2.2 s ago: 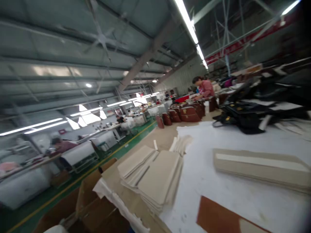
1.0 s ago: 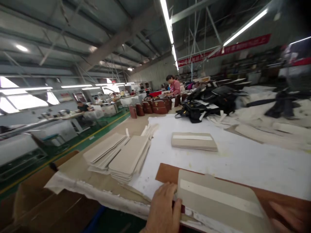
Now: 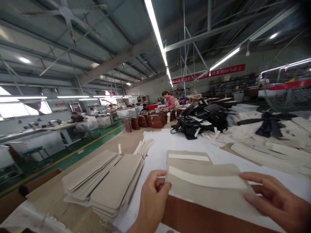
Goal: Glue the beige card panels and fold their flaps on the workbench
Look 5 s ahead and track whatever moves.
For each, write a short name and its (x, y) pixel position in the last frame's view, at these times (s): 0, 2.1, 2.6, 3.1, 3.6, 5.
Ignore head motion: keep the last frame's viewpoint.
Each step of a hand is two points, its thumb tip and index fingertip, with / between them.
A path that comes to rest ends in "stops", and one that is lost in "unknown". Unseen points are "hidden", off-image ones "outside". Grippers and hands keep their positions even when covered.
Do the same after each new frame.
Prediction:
beige card panel with white strip: (207, 186) (189, 156) stops
beige card panel: (119, 179) (120, 180) (110, 158) (192, 205) outside outside
left hand: (168, 184)/(166, 176) (132, 181)/(127, 179) (108, 159)/(113, 159) (172, 183)/(173, 185) (179, 216)/(170, 202) outside

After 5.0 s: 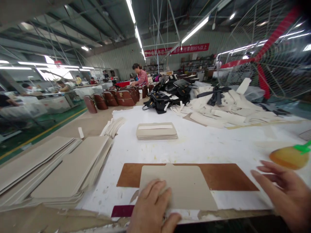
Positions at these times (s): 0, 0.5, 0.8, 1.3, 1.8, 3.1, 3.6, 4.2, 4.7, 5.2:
glue bottle with green nozzle: (290, 157) (293, 152) (295, 148) (247, 177) (235, 187) (212, 182) (207, 179) (202, 175) (208, 179) hidden

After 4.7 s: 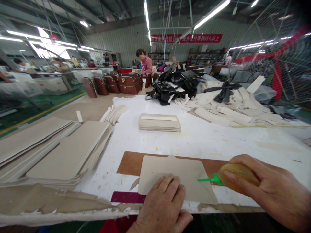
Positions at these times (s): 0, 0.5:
left hand: (193, 217)/(184, 189) (178, 211)/(172, 195)

